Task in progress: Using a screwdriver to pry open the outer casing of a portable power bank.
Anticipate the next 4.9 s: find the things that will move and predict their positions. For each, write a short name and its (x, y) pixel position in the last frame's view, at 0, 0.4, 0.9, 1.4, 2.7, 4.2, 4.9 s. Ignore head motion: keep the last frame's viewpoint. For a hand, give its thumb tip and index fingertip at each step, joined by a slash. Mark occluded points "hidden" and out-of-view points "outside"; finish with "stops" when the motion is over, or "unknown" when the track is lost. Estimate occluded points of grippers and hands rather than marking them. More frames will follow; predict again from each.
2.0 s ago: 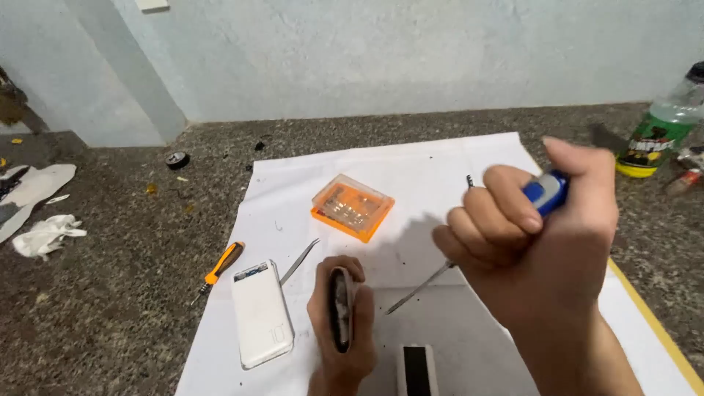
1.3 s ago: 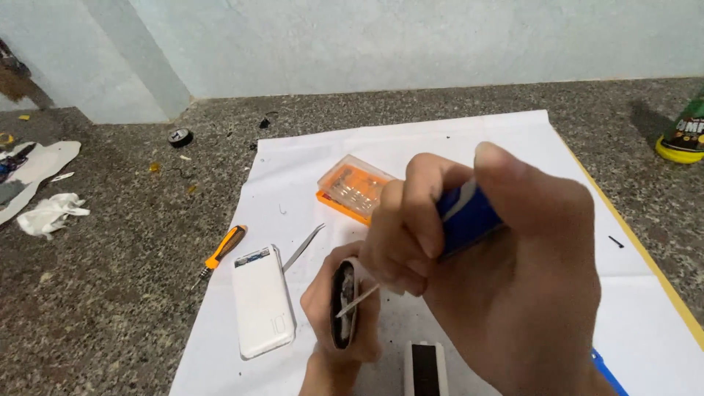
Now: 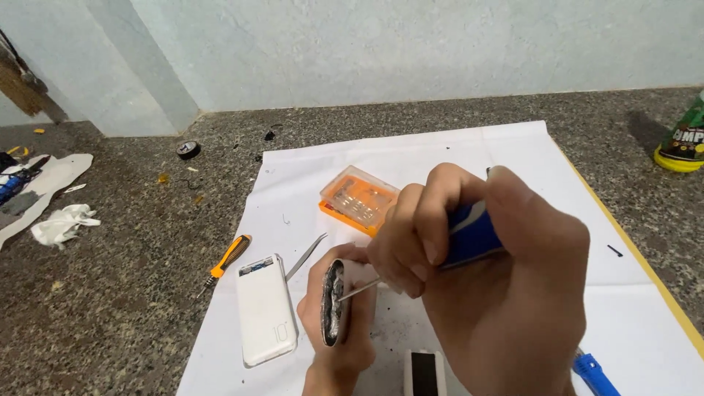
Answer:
blue-handled screwdriver: (418, 260) (432, 251) (434, 252) (420, 264) (413, 265) (436, 236) (453, 224)
open-ended power bank with black interior: (336, 304) (350, 301) (332, 293) (332, 292) (345, 290) stops
left hand: (361, 276)/(352, 250) (368, 277)/(365, 251) (345, 263)/(327, 239) (347, 265)/(327, 239) (362, 264)/(344, 242) (368, 262)/(351, 240) (371, 263)/(357, 242)
right hand: (498, 180)/(448, 262) (520, 175)/(460, 251) (523, 185)/(457, 255) (491, 202)/(440, 271) (436, 207)/(423, 270) (506, 180)/(453, 242) (541, 164)/(472, 228)

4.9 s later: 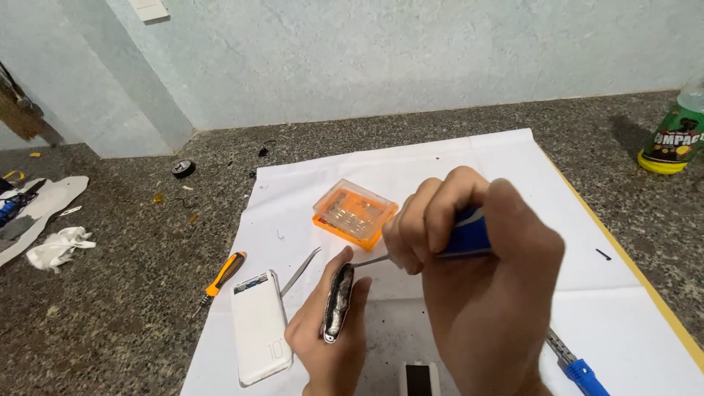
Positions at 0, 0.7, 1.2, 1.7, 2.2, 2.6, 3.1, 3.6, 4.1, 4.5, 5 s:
blue-handled screwdriver: (425, 245) (410, 261) (374, 256) (439, 254) (445, 261) (452, 256) (421, 255) (357, 237) (316, 226) (333, 209) (355, 215)
open-ended power bank with black interior: (338, 304) (333, 304) (336, 308) (384, 331) (381, 343) (382, 342) (374, 323) (355, 317) (363, 304) (367, 304) (369, 306)
left hand: (361, 278)/(347, 258) (354, 276)/(332, 254) (360, 279)/(355, 260) (422, 316)/(403, 290) (425, 336)/(415, 309) (424, 338)/(418, 311) (407, 321)/(412, 299) (391, 320)/(365, 324) (400, 305)/(401, 298) (398, 297)/(402, 301) (400, 302)/(406, 296)
right hand: (500, 188)/(444, 248) (468, 211)/(422, 265) (412, 199)/(370, 252) (479, 180)/(432, 149) (473, 191)/(433, 177) (481, 195)/(444, 202) (452, 191)/(419, 226) (299, 118)/(314, 173) (267, 140)/(295, 182) (307, 103)/(325, 164) (332, 113)/(297, 184)

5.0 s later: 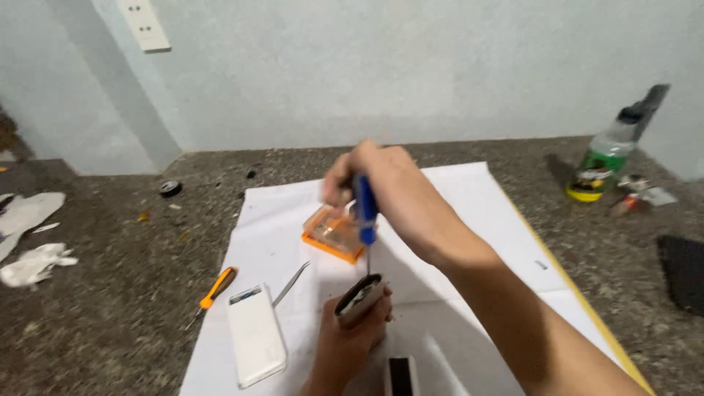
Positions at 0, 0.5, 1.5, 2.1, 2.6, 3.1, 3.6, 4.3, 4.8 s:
blue-handled screwdriver: (367, 222) (374, 228) (419, 234) (439, 257) (403, 250) (396, 257) (383, 235) (381, 239) (363, 237)
open-ended power bank with black interior: (362, 305) (366, 304) (365, 306) (381, 325) (375, 319) (376, 319) (364, 306) (362, 306) (358, 302)
left hand: (388, 299)/(392, 296) (389, 298)/(395, 297) (387, 303)/(392, 296) (400, 321)/(404, 317) (396, 315)/(379, 336) (397, 315)/(405, 306) (390, 300)/(396, 296) (387, 297)/(391, 294) (386, 295)/(388, 293)
right hand: (354, 153)/(325, 200) (231, 67)/(276, 98) (443, 191)/(440, 224) (446, 125)/(431, 170) (429, 156)/(451, 219) (397, 167)/(428, 229) (370, 158)/(406, 186) (376, 176)/(395, 210) (347, 168)/(368, 203)

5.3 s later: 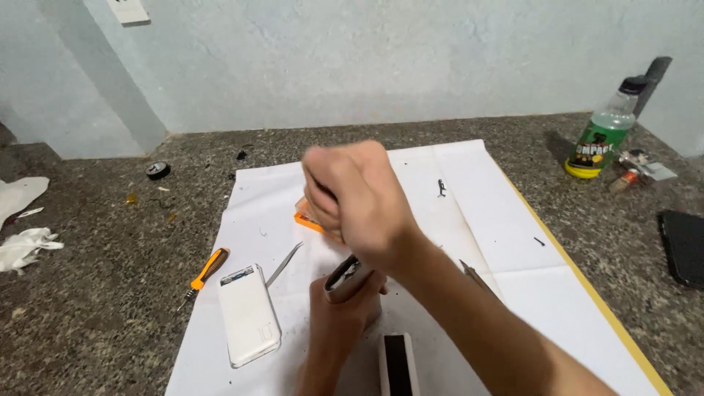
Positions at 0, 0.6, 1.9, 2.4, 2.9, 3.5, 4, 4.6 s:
blue-handled screwdriver: (364, 203) (379, 198) (382, 195) (304, 211) (340, 198) (406, 217) (404, 236) (403, 219)
left hand: (380, 276)/(380, 295) (383, 276)/(385, 276) (382, 274)/(385, 278) (370, 290)/(349, 299) (378, 268)/(380, 287) (391, 277)/(381, 305) (383, 273)/(381, 295) (382, 272)/(386, 282)
right hand: (313, 158)/(350, 211) (380, 124)/(399, 158) (388, 115)/(404, 157) (246, 171)/(283, 222) (321, 114)/(338, 168) (432, 133)/(428, 196) (424, 180)/(426, 236) (420, 153)/(422, 214)

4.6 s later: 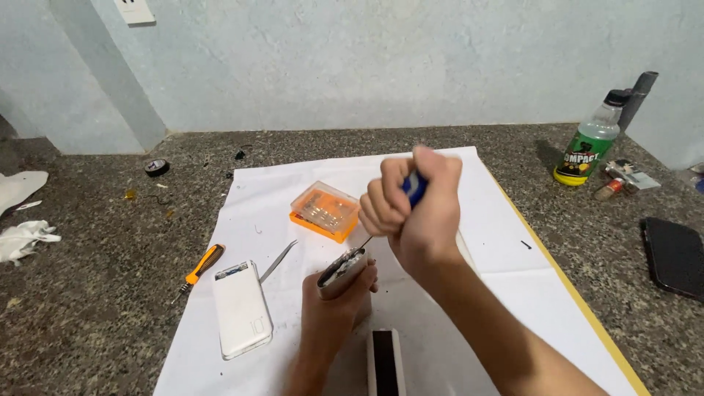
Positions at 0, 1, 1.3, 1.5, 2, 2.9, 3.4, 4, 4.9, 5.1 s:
blue-handled screwdriver: (392, 213) (370, 200) (337, 195) (354, 205) (380, 234) (383, 200) (381, 221) (348, 191) (333, 201) (339, 197)
open-ended power bank with black interior: (344, 276) (346, 279) (342, 274) (342, 273) (339, 275) (342, 275) (340, 272) (338, 272) (330, 267) (335, 271)
left hand: (373, 267)/(376, 276) (371, 282)/(374, 280) (372, 267)/(365, 288) (372, 265)/(370, 280) (370, 267)/(368, 286) (372, 265)/(368, 284) (369, 260)/(366, 281) (367, 263)/(368, 271) (359, 255)/(356, 282) (363, 261)/(367, 266)
right hand: (409, 152)/(409, 209) (368, 132)/(384, 178) (323, 122)/(327, 175) (348, 144)/(370, 188) (387, 201)/(395, 247) (412, 135)/(407, 189) (406, 186)/(397, 231) (352, 116)/(355, 170) (331, 141)/(335, 194) (341, 129)/(347, 173)

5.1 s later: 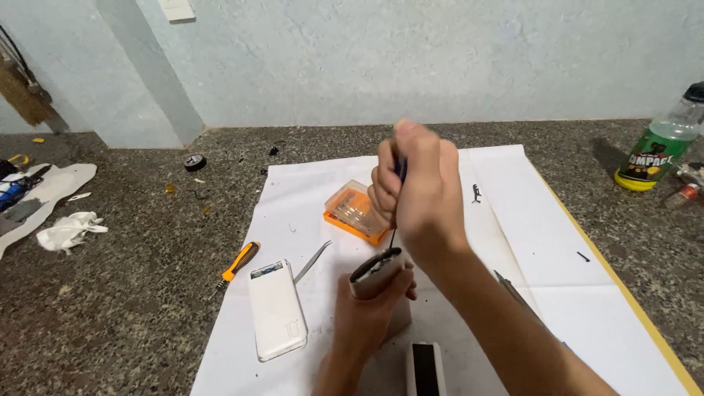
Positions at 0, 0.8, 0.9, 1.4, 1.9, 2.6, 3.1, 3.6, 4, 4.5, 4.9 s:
blue-handled screwdriver: (397, 207) (412, 226) (412, 222) (514, 192) (499, 224) (462, 228) (439, 231) (447, 235) (433, 228) (412, 218) (374, 202)
open-ended power bank with black interior: (378, 280) (383, 282) (384, 283) (401, 301) (400, 303) (389, 300) (421, 316) (416, 313) (429, 319) (392, 301) (384, 293)
left hand: (410, 271)/(413, 277) (414, 273)/(411, 299) (416, 279)/(419, 281) (426, 300)/(406, 321) (425, 300)/(431, 295) (406, 305)/(389, 315) (439, 308)/(432, 318) (435, 310)/(434, 292) (450, 325)/(446, 296) (416, 299)/(410, 293) (405, 287)/(397, 298)
right hand: (403, 130)/(408, 181) (410, 168)/(423, 226) (418, 159)/(424, 222) (601, 94)/(574, 160) (547, 139)/(531, 211) (407, 196)/(415, 259) (436, 112)/(430, 194) (466, 116)/(454, 200) (405, 150)/(422, 227) (407, 135)/(426, 183) (359, 115)/(378, 156)

